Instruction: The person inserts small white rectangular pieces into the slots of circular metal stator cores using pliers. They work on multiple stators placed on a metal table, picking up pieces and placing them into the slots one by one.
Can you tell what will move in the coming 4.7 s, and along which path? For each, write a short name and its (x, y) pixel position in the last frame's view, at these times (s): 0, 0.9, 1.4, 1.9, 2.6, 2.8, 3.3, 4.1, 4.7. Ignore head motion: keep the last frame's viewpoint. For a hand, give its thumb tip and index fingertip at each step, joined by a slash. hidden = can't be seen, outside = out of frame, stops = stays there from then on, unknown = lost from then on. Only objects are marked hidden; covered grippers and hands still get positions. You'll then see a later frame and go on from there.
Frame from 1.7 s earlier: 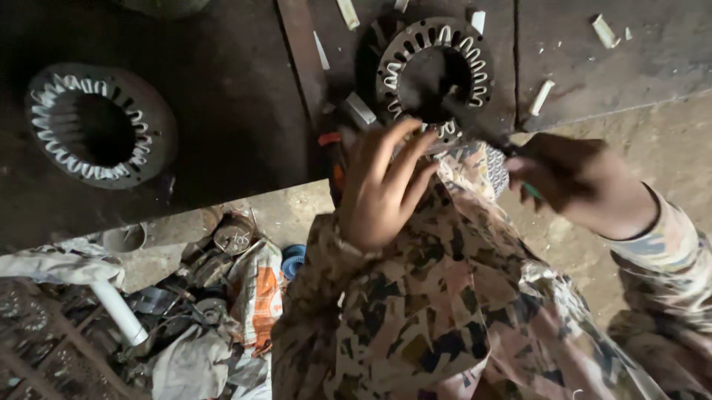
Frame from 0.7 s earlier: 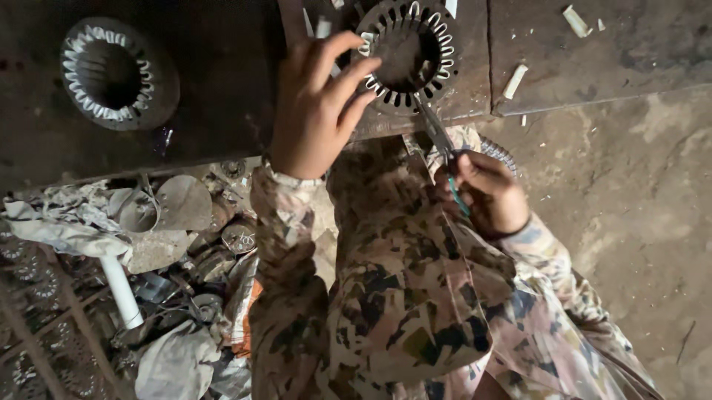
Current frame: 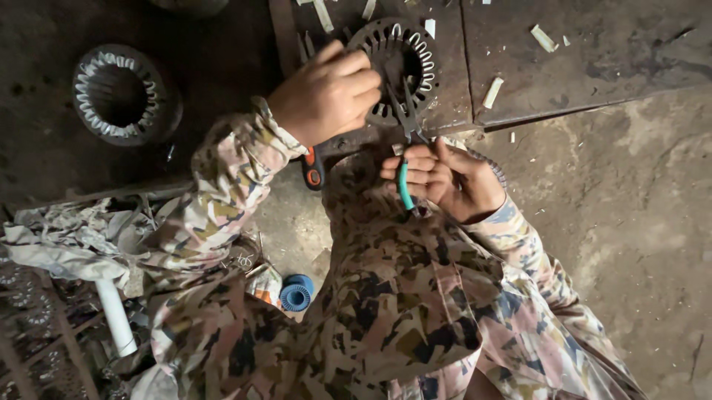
green-handled needle-nose pliers: (412, 136) (453, 152) (412, 168) (430, 147) (514, 133) (473, 147) (477, 142) (435, 147) (527, 141)
slotted metal stator core: (392, 72) (382, 75) (375, 73) (397, 67) (378, 75) (385, 74) (402, 75) (428, 79) (453, 81)
left hand: (367, 108)/(364, 99) (356, 94)/(353, 83) (341, 104)/(343, 101) (362, 112)/(354, 104) (391, 124)/(387, 105) (361, 136)/(356, 111) (403, 132)/(395, 111) (389, 117)/(394, 100) (446, 129)/(441, 112)
right hand: (444, 142)/(413, 159) (466, 168)/(445, 182) (432, 191)/(413, 198) (446, 167)/(438, 188) (502, 158)/(499, 160) (477, 166)/(481, 160) (469, 165)/(453, 167) (446, 200)/(437, 187) (513, 195)/(499, 184)

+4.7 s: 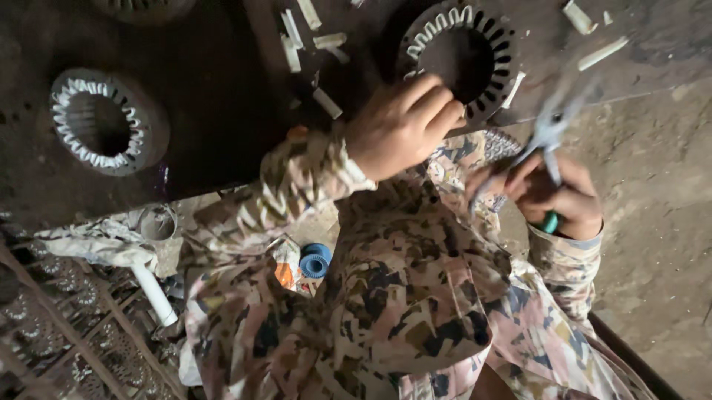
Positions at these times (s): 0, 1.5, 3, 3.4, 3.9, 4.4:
green-handled needle-nose pliers: (545, 136) (479, 160) (484, 150) (473, 146) (477, 157) (468, 152)
slotted metal stator core: (458, 64) (461, 54) (455, 49) stops
left hand: (453, 119)/(446, 102) (434, 118)/(429, 85) (449, 122)/(432, 84) (452, 124)/(436, 84) (452, 124)/(433, 86) (451, 127)/(441, 78)
right hand: (529, 196)/(512, 187) (478, 210)/(475, 201) (502, 209)/(497, 204) (471, 176)/(466, 172) (494, 213)/(496, 212) (469, 189)/(464, 184)

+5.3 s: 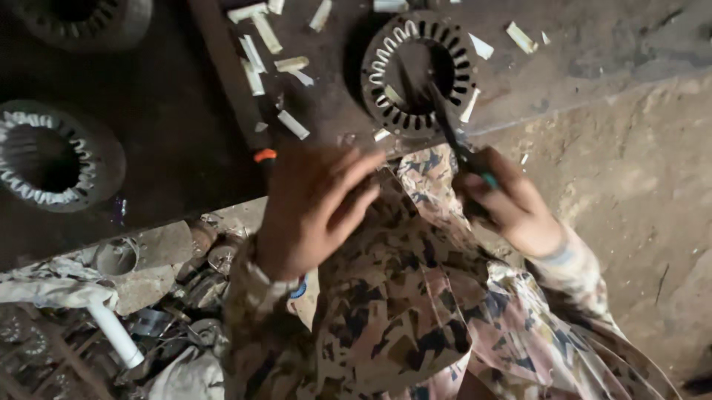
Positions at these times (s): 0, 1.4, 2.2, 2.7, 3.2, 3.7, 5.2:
green-handled needle-nose pliers: (451, 133) (451, 129) (453, 163) (444, 154) (627, 170) (448, 162) (485, 165)
slotted metal stator core: (418, 74) (418, 74) (399, 67) (403, 73) (408, 76) (407, 78) (418, 77)
white folded slot liner: hidden hidden hidden hidden hidden (429, 118) (543, 62)
left hand: (384, 179)/(381, 134) (374, 174)/(384, 100) (422, 135)/(413, 85) (397, 143)/(391, 110) (420, 142)/(398, 111) (404, 153)/(398, 114) (414, 150)/(407, 116)
right hand: (474, 183)/(463, 177) (471, 159)/(477, 167) (457, 192)/(436, 203) (466, 169)/(445, 196) (586, 183)/(560, 166) (466, 182)/(459, 214) (498, 175)/(471, 197)

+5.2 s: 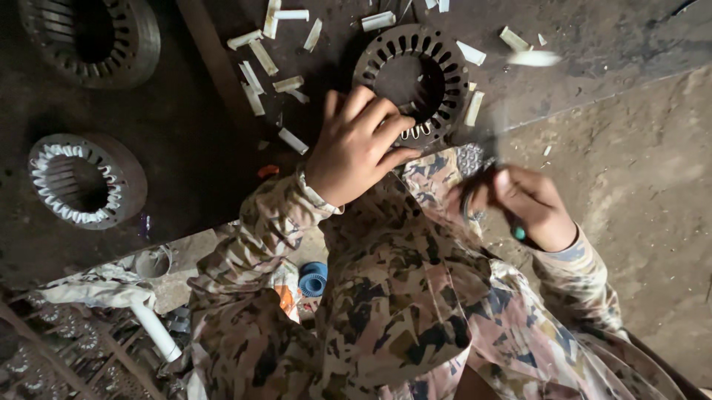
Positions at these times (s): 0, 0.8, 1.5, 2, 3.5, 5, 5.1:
green-handled needle-nose pliers: (489, 164) (468, 184) (453, 168) (465, 178) (459, 156) (464, 164) (476, 155)
white folded slot liner: (534, 58) (491, 2) stops
white folded slot liner: (426, 128) (472, 136) (467, 35) stops
white folded slot liner: hidden hidden (424, 122) (470, 134) hidden hidden hidden
left hand: (417, 154)/(406, 121) (414, 156)/(405, 120) (414, 155)/(394, 120) (398, 158)/(387, 124) (402, 152)/(399, 116) stops
right hand: (503, 174)/(478, 197) (466, 198)/(473, 205) (477, 186)/(473, 212) (466, 187)/(470, 190) (485, 170)/(480, 201) (481, 196)/(471, 193) (496, 184)/(485, 179)

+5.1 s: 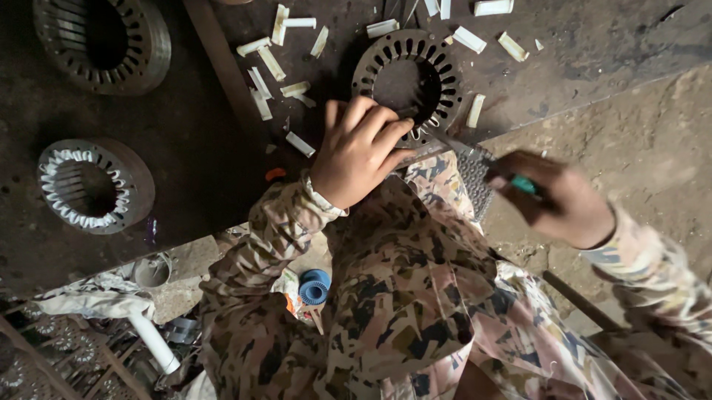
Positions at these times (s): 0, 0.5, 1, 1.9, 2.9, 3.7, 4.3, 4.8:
green-handled needle-nose pliers: (478, 159) (504, 137) (470, 108) (458, 167) (444, 138) (450, 156) (447, 147) (448, 147)
left hand: (409, 156)/(407, 122) (410, 155)/(406, 121) (413, 154)/(405, 122) (412, 154)/(406, 122) (413, 158)/(407, 127) (432, 132)/(437, 110) (419, 113)/(423, 112) (423, 124)/(430, 106)
right hand: (499, 187)/(488, 182) (532, 168)/(529, 162) (509, 102)/(546, 108) (471, 193)/(454, 201) (475, 149)/(460, 191) (476, 164)/(460, 196) (470, 159)/(462, 170) (454, 173)/(449, 177)

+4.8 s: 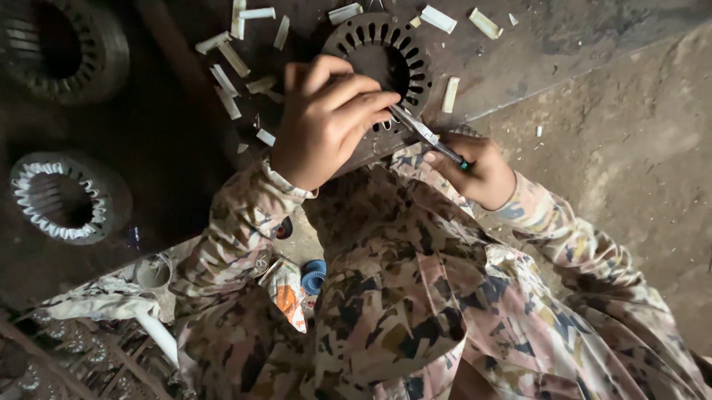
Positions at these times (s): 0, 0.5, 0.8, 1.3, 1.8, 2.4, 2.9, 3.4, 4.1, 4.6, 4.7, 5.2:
green-handled needle-nose pliers: (426, 134) (428, 151) (419, 143) (422, 142) (415, 153) (411, 146) (469, 152) (484, 136) (496, 38) (495, 26) (514, 8) (506, 27)
slotted metal stator core: (375, 73) (372, 73) (382, 79) (374, 73) (370, 70) (375, 75) (360, 72) (350, 74) (328, 98) (328, 98) (328, 98) (327, 107)
white folded slot liner: hidden (404, 112) (407, 110) (407, 110) (407, 110) (407, 110) (394, 109) (388, 113) hidden hidden hidden hidden
left hand: (390, 114)/(396, 95) (393, 116)/(403, 104) (392, 113)/(395, 103) (385, 114)/(394, 104) (385, 125)/(386, 114) (384, 126)/(384, 87) (406, 114)/(391, 95) (409, 114)/(395, 82) (439, 231)/(452, 207) (376, 187)/(334, 143) (392, 159)/(356, 110) (388, 137)/(364, 97)
right hand: (434, 161)/(431, 166) (451, 170)/(440, 202) (440, 152)/(435, 188) (418, 160)/(425, 174) (437, 162)/(428, 198) (416, 170)/(425, 183) (467, 172)/(443, 182) (481, 157)/(457, 166) (494, 64)/(506, 59) (491, 42)/(507, 49) (496, 30)/(510, 44) (482, 49)/(505, 61)

